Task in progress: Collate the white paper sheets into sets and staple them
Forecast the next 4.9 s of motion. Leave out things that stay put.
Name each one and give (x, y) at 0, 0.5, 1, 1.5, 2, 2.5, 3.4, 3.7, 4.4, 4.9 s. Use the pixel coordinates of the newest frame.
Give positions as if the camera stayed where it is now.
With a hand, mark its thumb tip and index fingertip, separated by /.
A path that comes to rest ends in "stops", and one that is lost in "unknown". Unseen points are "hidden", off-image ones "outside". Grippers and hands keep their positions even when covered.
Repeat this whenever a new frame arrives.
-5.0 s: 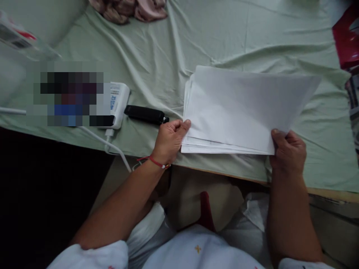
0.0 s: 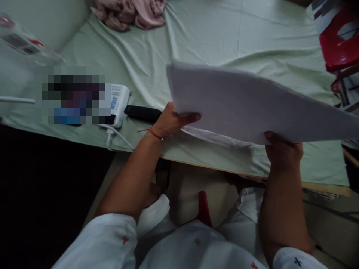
stack of white paper sheets: (247, 103) (247, 107) (240, 107) (234, 114) (227, 117) (226, 115) (218, 111) (218, 109) (216, 114) (237, 122)
left hand: (202, 119)/(195, 112) (201, 119)/(192, 116) (206, 124)/(198, 116) (198, 123)/(192, 120) (190, 119)/(187, 124) (191, 122)/(182, 134) (148, 106)/(151, 106) (154, 112)/(159, 108) (162, 115)/(164, 110) (176, 114)/(178, 118)
right hand: (259, 132)/(273, 124) (257, 126)/(264, 127) (259, 125)/(265, 126) (251, 131)/(260, 128) (248, 131)/(254, 132) (246, 130)/(252, 131) (234, 125)/(240, 126) (232, 124)/(236, 125) (231, 126)/(236, 125) (256, 135)/(265, 133)

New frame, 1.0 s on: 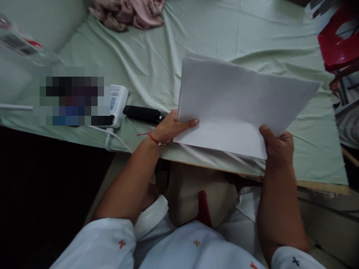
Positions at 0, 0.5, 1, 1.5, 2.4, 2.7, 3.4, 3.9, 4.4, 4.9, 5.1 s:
stack of white paper sheets: (238, 107) (233, 113) (225, 116) (225, 115) (217, 110) (217, 109) (215, 113) (236, 121) (230, 124) (238, 114) (238, 110)
left hand: (204, 124)/(197, 116) (197, 122)/(191, 120) (188, 119)/(186, 124) (190, 122)/(181, 134) (147, 106)/(150, 107) (152, 112)/(158, 108) (161, 115)/(163, 111) (175, 114)/(177, 118) (197, 124)/(180, 136) (199, 121)/(185, 132) (198, 121)/(182, 134)
right hand: (258, 125)/(264, 125) (250, 131)/(259, 127) (247, 130)/(253, 131) (245, 129)/(251, 131) (233, 125)/(239, 126) (231, 124)/(235, 125) (230, 125)/(235, 124) (255, 134)/(264, 132) (258, 134)/(262, 131) (263, 129)/(269, 130) (264, 128)/(272, 132)

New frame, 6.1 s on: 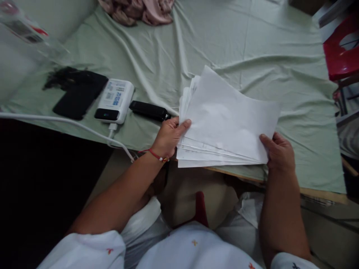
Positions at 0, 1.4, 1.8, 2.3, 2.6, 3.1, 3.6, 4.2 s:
stack of white paper sheets: (228, 123) (265, 79) (264, 82) (247, 110) (234, 108) (236, 113) (244, 102) (230, 124)
left hand: (200, 119)/(191, 123) (204, 99)/(191, 99) (200, 97)/(185, 93) (198, 114)/(186, 109) unknown
right hand: (257, 134)/(262, 133) (278, 132)/(289, 131) (269, 130)/(283, 126) (248, 137)/(269, 126) (254, 132)/(272, 126) (255, 122)/(268, 118) (257, 124)/(265, 125) (240, 142)/(252, 142)

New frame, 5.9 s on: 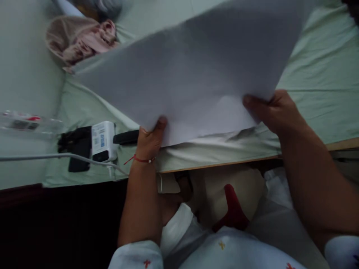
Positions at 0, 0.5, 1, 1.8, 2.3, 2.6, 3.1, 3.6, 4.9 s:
stack of white paper sheets: (202, 78) (205, 85) (202, 91) (213, 84) (201, 95) (191, 103) (190, 100) (190, 101) (204, 102)
left hand: (166, 117)/(162, 112) (152, 115)/(159, 115) (166, 121)/(168, 125) (168, 124)/(164, 131) (121, 138)/(120, 135) (131, 141)/(133, 129) (135, 137)/(136, 127) (143, 136)/(145, 128) (173, 124)/(171, 129)
right hand: (236, 99)/(247, 106) (232, 106)/(241, 107) (229, 113)/(242, 111) (233, 106)/(250, 106) (221, 113)/(236, 114) (207, 120)/(223, 122) (205, 117)/(219, 119) (206, 118)/(216, 120) (235, 106)/(242, 105)

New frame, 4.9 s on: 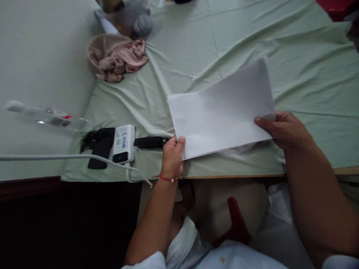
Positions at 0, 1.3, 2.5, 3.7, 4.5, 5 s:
stack of white paper sheets: (222, 116) (225, 111) (226, 100) (235, 119) (234, 111) (236, 125)
left hand: (191, 133)/(187, 137) (172, 124)/(177, 132) (184, 126)/(178, 132) unknown
right hand: (249, 122)/(256, 121) (254, 117)/(260, 114) (259, 108)/(268, 105) (257, 118)/(268, 113) (254, 119)/(266, 109) (245, 123)/(254, 118)

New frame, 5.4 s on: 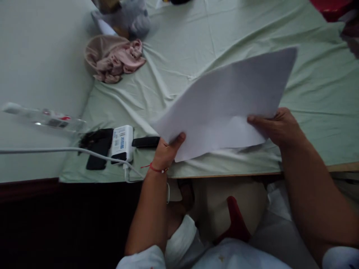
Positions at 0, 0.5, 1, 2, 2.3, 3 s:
stack of white paper sheets: (227, 108) (223, 105) (229, 96) (212, 112) (213, 116) (230, 99)
left hand: (185, 132)/(179, 129) (186, 130)/(179, 128) (195, 133)/(190, 133) (196, 141)/(183, 150) (193, 143)/(184, 151) (166, 132)/(165, 139)
right hand: (245, 119)/(253, 119) (246, 114)/(252, 116) (253, 106)/(263, 108) (243, 117)/(252, 126) (244, 127)/(251, 127) (246, 122)/(260, 124)

